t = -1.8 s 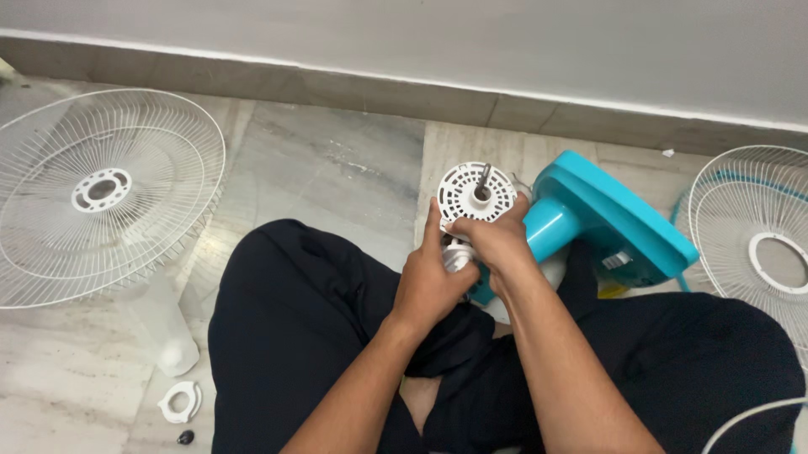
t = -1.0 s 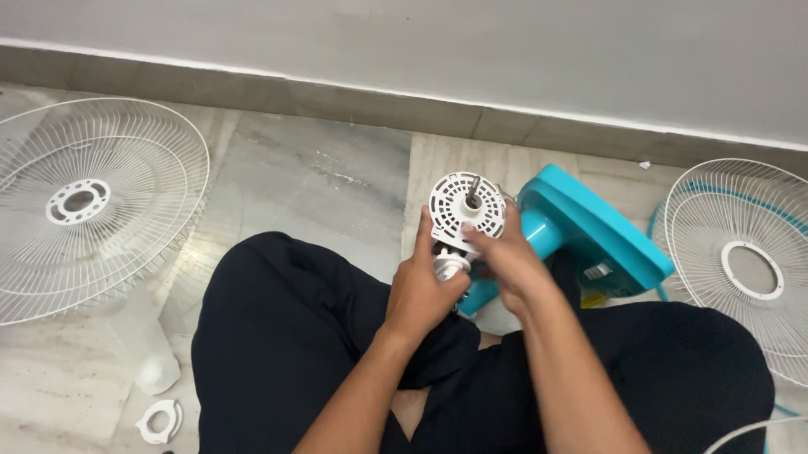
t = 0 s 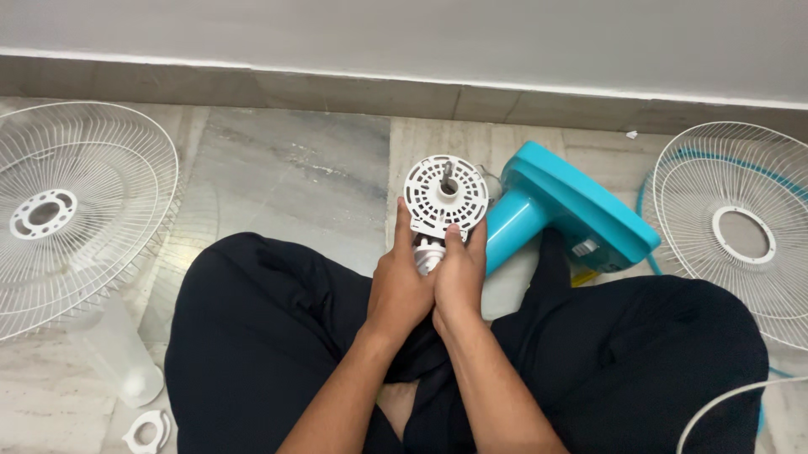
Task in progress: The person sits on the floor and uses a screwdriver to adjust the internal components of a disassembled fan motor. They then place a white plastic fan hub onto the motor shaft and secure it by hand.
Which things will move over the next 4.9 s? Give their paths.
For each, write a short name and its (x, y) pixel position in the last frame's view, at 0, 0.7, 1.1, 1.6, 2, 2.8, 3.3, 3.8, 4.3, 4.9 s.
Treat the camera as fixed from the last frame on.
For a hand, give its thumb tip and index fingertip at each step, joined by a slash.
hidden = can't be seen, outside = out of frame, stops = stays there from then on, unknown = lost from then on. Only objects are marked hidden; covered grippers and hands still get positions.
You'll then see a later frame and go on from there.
white fan motor with slotted cover: (446, 202) (442, 201) (445, 202) (445, 202) (445, 201) (443, 200) (445, 201) (449, 208) (447, 212) (453, 217)
left hand: (450, 256)/(395, 196) (447, 255)/(393, 198) (449, 255)/(397, 199) (450, 255)/(396, 198) (449, 257)/(397, 201) (446, 258)/(393, 199) (437, 264)/(394, 197) (434, 270)/(400, 198) (432, 277)/(398, 200) (432, 279)/(406, 201)
right hand: (452, 228)/(467, 198) (453, 228)/(465, 193) (456, 227)/(472, 197) (456, 234)/(464, 196) (456, 233)/(465, 197) (450, 238)/(467, 212) (478, 237)/(470, 227) (500, 195)/(488, 189) (479, 188)/(470, 191) (473, 189)/(470, 196)

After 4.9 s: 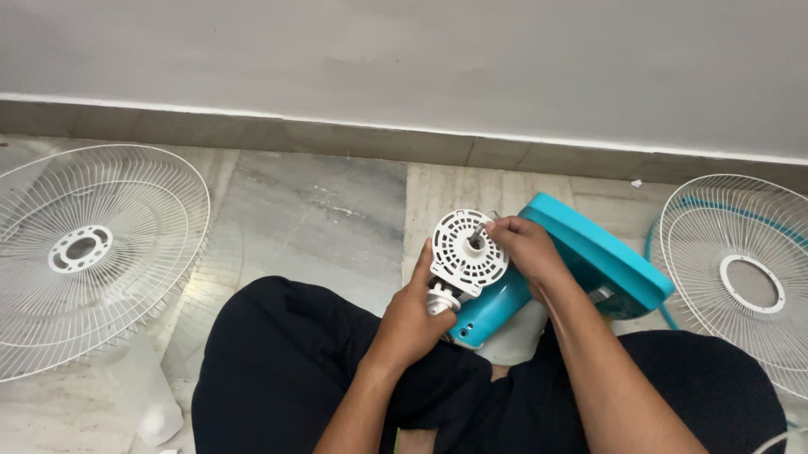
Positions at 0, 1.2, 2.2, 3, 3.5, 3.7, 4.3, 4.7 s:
white fan motor with slotted cover: (468, 253) (484, 268) (477, 263) (472, 254) (471, 255) (465, 246) (465, 240) (466, 237)
left hand: (449, 314)/(424, 238) (452, 328)/(442, 244) (455, 324)/(434, 242) (456, 320)/(433, 244) (460, 318)/(431, 247) (457, 305)/(422, 243) (459, 303)/(420, 242) (452, 304)/(429, 247)
right hand: (487, 226)/(484, 233) (478, 228)/(470, 225) (472, 228)/(468, 226) (502, 244)/(489, 238) (502, 246)/(488, 242) (510, 250)/(489, 238) (499, 263)/(496, 248) (485, 266)/(497, 242)

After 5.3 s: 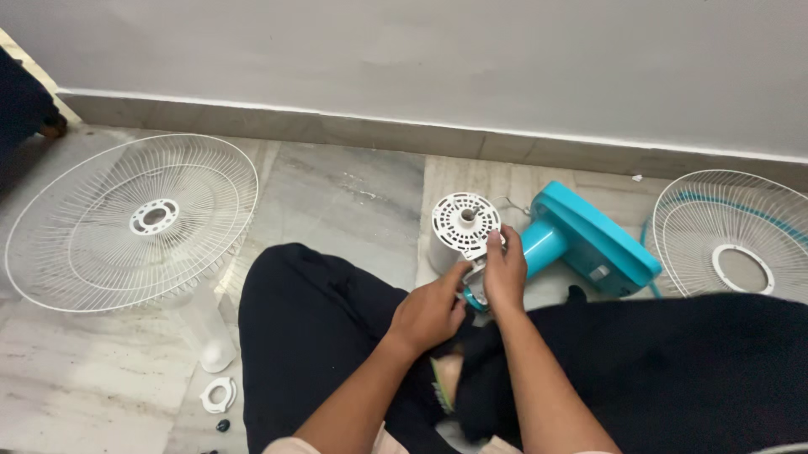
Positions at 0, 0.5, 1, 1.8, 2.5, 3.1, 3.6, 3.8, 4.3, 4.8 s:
white fan motor with slotted cover: (463, 231) (462, 235) (471, 223) (471, 223) (471, 223) (471, 223) (471, 223) (471, 223) (450, 233) (442, 234)
small metal screw: hidden hidden hidden hidden (174, 405) (172, 361) (249, 294) (333, 246) (502, 230) (471, 228)
left hand: (463, 303)/(466, 261) (448, 279)/(430, 243) (357, 265)/(346, 237) (193, 442)/(197, 440) (163, 414)/(164, 409) (167, 359)/(165, 362) (245, 285)/(249, 285) (329, 241)/(331, 244) (428, 237)/(416, 199) (435, 237)/(416, 203)
right hand: (494, 233)/(502, 226) (473, 260)/(483, 239) (457, 228)/(464, 209) (202, 413)/(202, 411) (171, 414)/(163, 410) (187, 374)/(174, 359) (251, 301)/(244, 288) (328, 251)/(329, 239) (503, 234)/(503, 229) (474, 234)/(476, 235)

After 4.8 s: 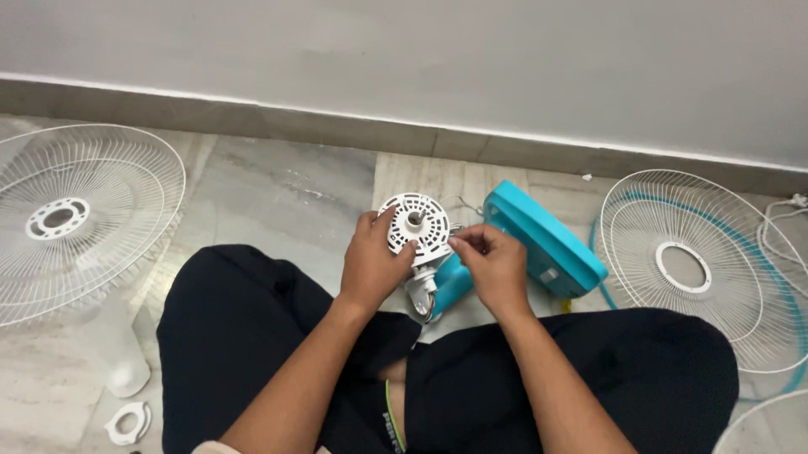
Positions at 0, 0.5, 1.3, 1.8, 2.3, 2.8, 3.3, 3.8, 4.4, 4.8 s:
white fan motor with slotted cover: (415, 233) (420, 244) (415, 250) (420, 270) (419, 264) (421, 261) (421, 260) (419, 263) (426, 291) (421, 285)
small metal screw: (451, 235) (452, 230) (441, 243) (447, 260) (448, 286) hidden hidden hidden (453, 276) (433, 283)
left hand: (413, 244)/(392, 208) (403, 262)/(393, 244) (406, 249)/(405, 229) (406, 263)/(413, 246) (400, 255)/(399, 245) (401, 252)/(400, 241) (395, 244)/(398, 236) (390, 243)/(389, 235) (411, 285)/(409, 275) (411, 287)/(410, 277)
right hand: (453, 242)/(456, 242) (453, 236)/(453, 227) (448, 249)/(442, 245) (446, 257)/(443, 261) (460, 291)/(450, 288) (441, 313)/(436, 303) (447, 280)/(448, 269) (450, 286)/(451, 272) (459, 278)/(458, 273) (439, 287)/(439, 281)

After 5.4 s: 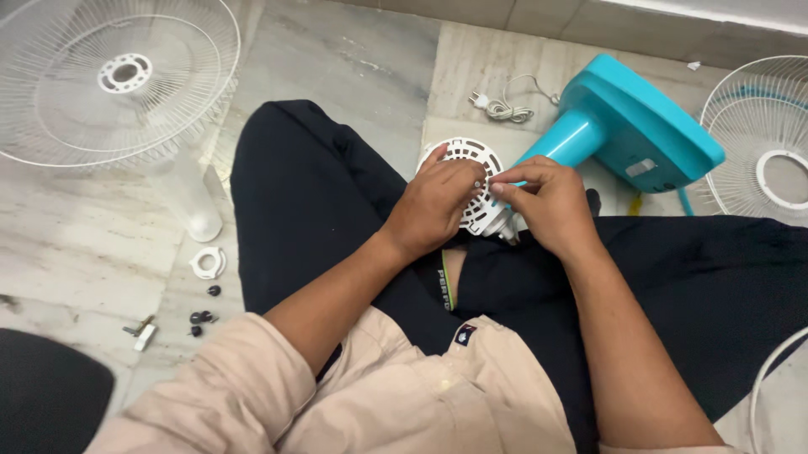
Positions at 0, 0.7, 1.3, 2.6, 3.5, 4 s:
small metal screw: (489, 183) (501, 184) (506, 181) (488, 186) hidden hidden
right hand: (496, 189)/(495, 181) (507, 192)/(505, 185) (506, 185)/(511, 179) (494, 193)/(491, 180) (475, 204)/(481, 198) (476, 201)/(479, 197)

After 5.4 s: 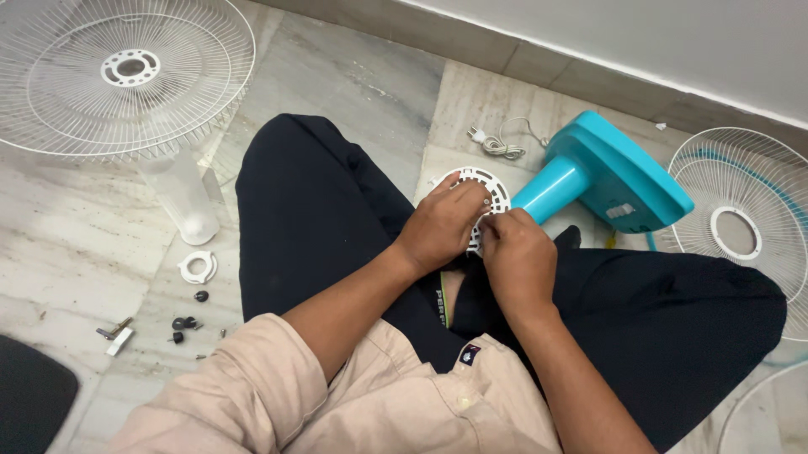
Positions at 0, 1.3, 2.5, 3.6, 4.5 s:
left hand: (481, 208)/(484, 203) (482, 214)/(488, 205) (487, 220)/(491, 208) stops

